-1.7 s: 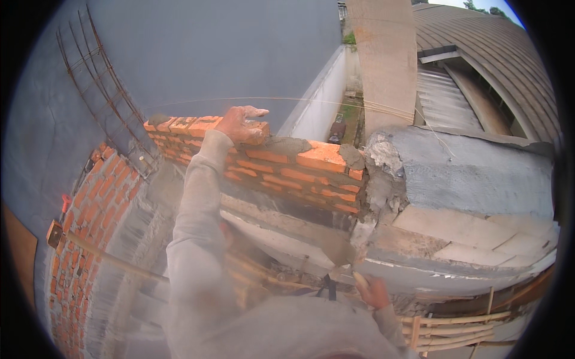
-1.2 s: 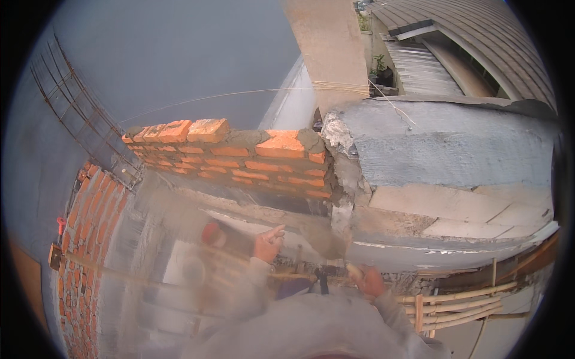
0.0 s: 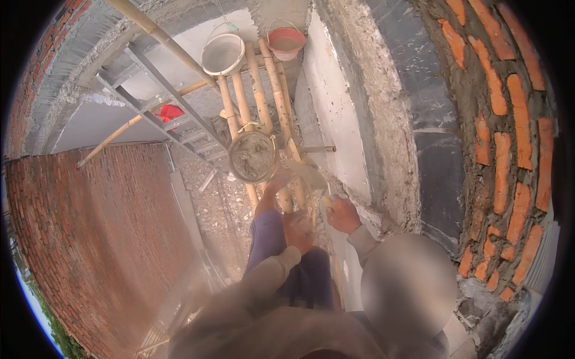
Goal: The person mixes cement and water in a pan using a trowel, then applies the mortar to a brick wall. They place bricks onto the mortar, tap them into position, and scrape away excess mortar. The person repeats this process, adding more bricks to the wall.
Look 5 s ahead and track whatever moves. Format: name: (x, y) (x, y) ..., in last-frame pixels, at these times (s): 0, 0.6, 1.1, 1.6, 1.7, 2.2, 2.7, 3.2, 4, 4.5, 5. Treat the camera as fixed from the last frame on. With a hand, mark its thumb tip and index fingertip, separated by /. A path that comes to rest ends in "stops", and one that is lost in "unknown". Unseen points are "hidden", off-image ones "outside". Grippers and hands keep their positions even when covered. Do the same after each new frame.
trowel with wooden handle: (314, 182) (258, 155) (253, 159) (258, 155) (263, 92) stops
black mortar bucket: (253, 156) (253, 156) (253, 156) (253, 156) (253, 156) (252, 158) (254, 147) (248, 110) stops
left hand: (311, 232)/(310, 226) (317, 228)/(317, 226) (318, 229)/(317, 227) (296, 219)/(298, 215) (276, 205)/(278, 201) (257, 139)/(261, 133) (250, 165)/(245, 163) (251, 128)/(245, 125) (246, 134)/(241, 127) (218, 95)/(212, 93) (212, 79)/(208, 70)
right hand: (328, 209)/(332, 202) (276, 183)/(274, 184) (266, 172)/(264, 173) (267, 180)/(267, 176) (276, 170)/(279, 166) (302, 169)/(308, 165) (302, 173)/(306, 168) (302, 176)/(307, 169) (299, 173)/(305, 170) (296, 169)/(303, 165) (296, 167)/(295, 149)

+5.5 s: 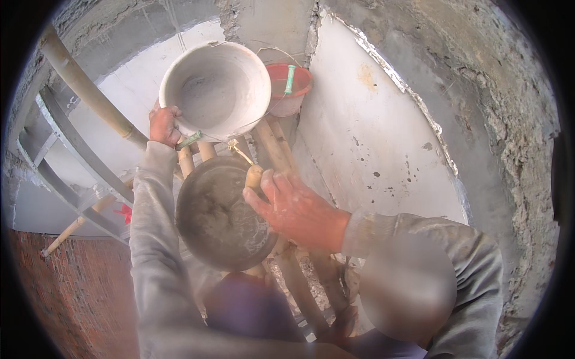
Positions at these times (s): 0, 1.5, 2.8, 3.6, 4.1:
trowel with wooden handle: (247, 187) (277, 117) (260, 103) (220, 187) (217, 198)
white bucket: (216, 92) (264, 95) (229, 92) (195, 113) (193, 115)
left hand: (177, 112)/(175, 91) (220, 122)/(215, 80) (187, 115)/(186, 92) (170, 135)/(173, 135) (178, 213)/(181, 202)
right hand: (271, 212)/(255, 187) (332, 135)/(331, 133) (311, 116)/(332, 117) (264, 166)/(261, 165) (216, 207)/(226, 198)

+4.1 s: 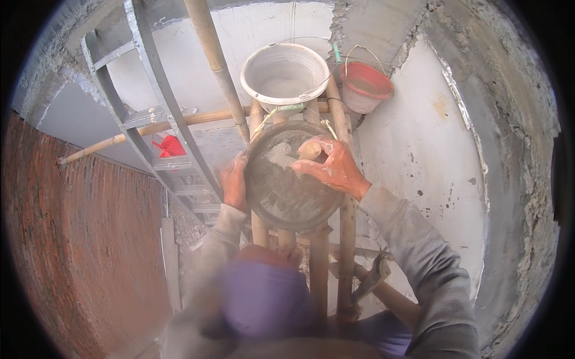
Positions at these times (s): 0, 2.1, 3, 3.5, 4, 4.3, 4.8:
trowel with wooden handle: (298, 154) (298, 146) (302, 148) (302, 148) (302, 148) (252, 160) (251, 161)
red bucket: (365, 87) (365, 87) (365, 87) (370, 87) (380, 74) (363, 78) (335, 90)
left hand: (244, 158)/(246, 151) (245, 178)/(240, 165) (242, 182)/(236, 170) (246, 183)/(238, 168) (309, 170)/(299, 127) (253, 181)/(256, 169) (250, 201)/(257, 186)
right hand: (297, 161)/(307, 158) (279, 125)/(293, 140) (371, 92)/(368, 101) (381, 110)/(379, 108) (415, 105)/(410, 101) (409, 109)/(403, 106) (384, 113)/(393, 112)

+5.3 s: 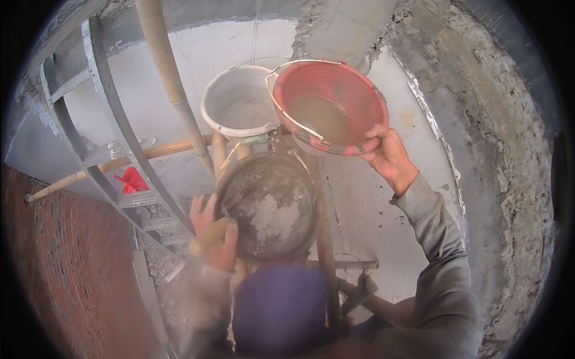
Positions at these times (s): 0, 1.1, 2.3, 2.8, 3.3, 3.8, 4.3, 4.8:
trowel with wooden handle: (225, 215) (224, 215) (266, 195) (282, 195) (281, 210) hidden hidden hidden
left hand: (234, 222)/(216, 198) (235, 225)/(210, 205) (216, 206)/(212, 200) stops
right hand: (367, 132)/(359, 117) (329, 113)/(329, 118) (249, 202)/(257, 202) (283, 169)/(285, 180) (254, 213)/(261, 218) (238, 148)/(241, 149) (259, 165)/(260, 177) (235, 156)/(238, 158)

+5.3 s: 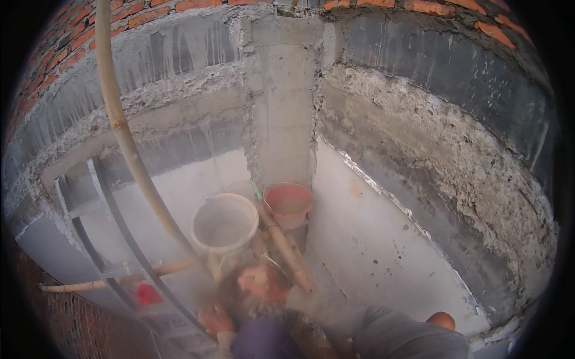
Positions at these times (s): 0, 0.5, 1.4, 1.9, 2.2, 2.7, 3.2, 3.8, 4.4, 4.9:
trowel with wooden handle: (258, 283) (250, 289) (257, 285) (254, 291) (253, 299) (249, 298) (242, 275) (246, 291) (231, 293) (251, 274)
right hand: (238, 281)/(241, 287) (233, 294)/(241, 291) (237, 279)/(245, 284) (232, 293)/(243, 294) (239, 306)/(245, 303) (246, 303)/(246, 297) (241, 261)/(239, 268) (249, 276)/(250, 282) (219, 299)/(223, 301) (267, 243)/(259, 251)

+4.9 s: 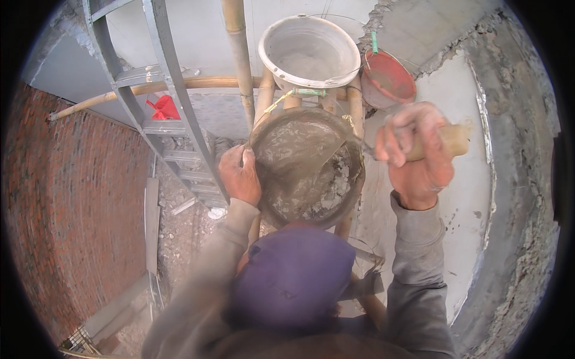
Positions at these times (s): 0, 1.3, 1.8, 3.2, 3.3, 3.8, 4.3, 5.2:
trowel with wooden handle: (355, 148) (342, 161) (318, 162) (383, 119) (352, 119) (340, 168) (326, 144) (312, 139)
left hand: (248, 151)/(246, 146) (244, 152)/(245, 146) (258, 132)/(265, 128) (225, 150)/(237, 146) (231, 145)/(239, 147) (238, 145)/(240, 152) (236, 145)/(242, 148) (238, 144)/(242, 155)
right hand: (418, 122)/(391, 123) (345, 132)/(341, 150) (331, 164)/(340, 154) (413, 81)/(405, 88) (363, 84)/(365, 98) (340, 168)/(338, 174) (321, 115)/(320, 129) (298, 109)/(296, 124)

